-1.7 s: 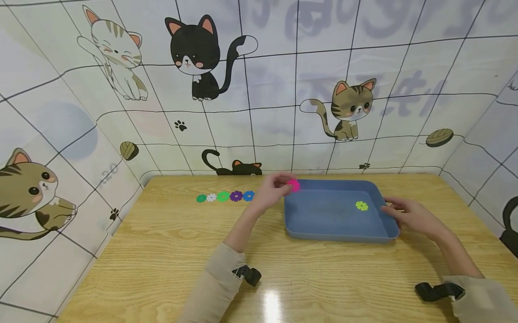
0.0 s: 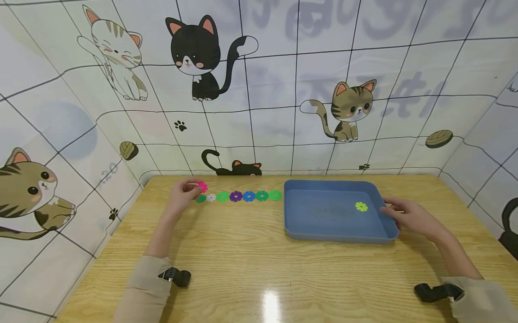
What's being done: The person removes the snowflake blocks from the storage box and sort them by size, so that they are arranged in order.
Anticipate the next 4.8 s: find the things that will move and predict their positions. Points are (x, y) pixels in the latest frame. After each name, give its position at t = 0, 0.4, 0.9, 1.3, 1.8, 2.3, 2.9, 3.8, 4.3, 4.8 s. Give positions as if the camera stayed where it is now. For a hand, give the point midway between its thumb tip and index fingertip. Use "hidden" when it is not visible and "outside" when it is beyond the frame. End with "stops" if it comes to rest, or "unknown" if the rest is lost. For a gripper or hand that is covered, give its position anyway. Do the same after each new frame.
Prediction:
pink snowflake block: (202, 188) (191, 193) (189, 197) stops
left hand: (205, 186) (193, 191) (190, 196) (191, 197) (191, 196) (201, 188) (238, 186) (299, 197) (323, 204) (341, 208)

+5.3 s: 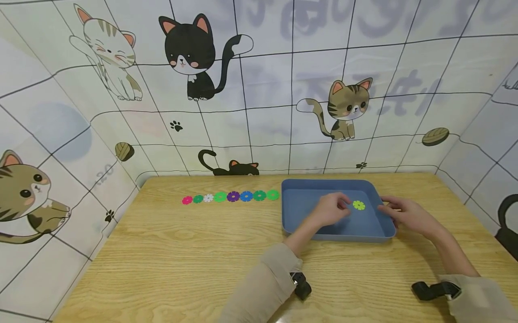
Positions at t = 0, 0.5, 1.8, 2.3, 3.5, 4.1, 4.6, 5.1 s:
yellow snowflake block: (359, 205) (359, 205) (354, 206) (339, 201) (267, 188) (232, 187) (201, 189) (181, 194)
left hand: (355, 208) (363, 206) (359, 206) (342, 200) (271, 188) (234, 186) (202, 189) (181, 194)

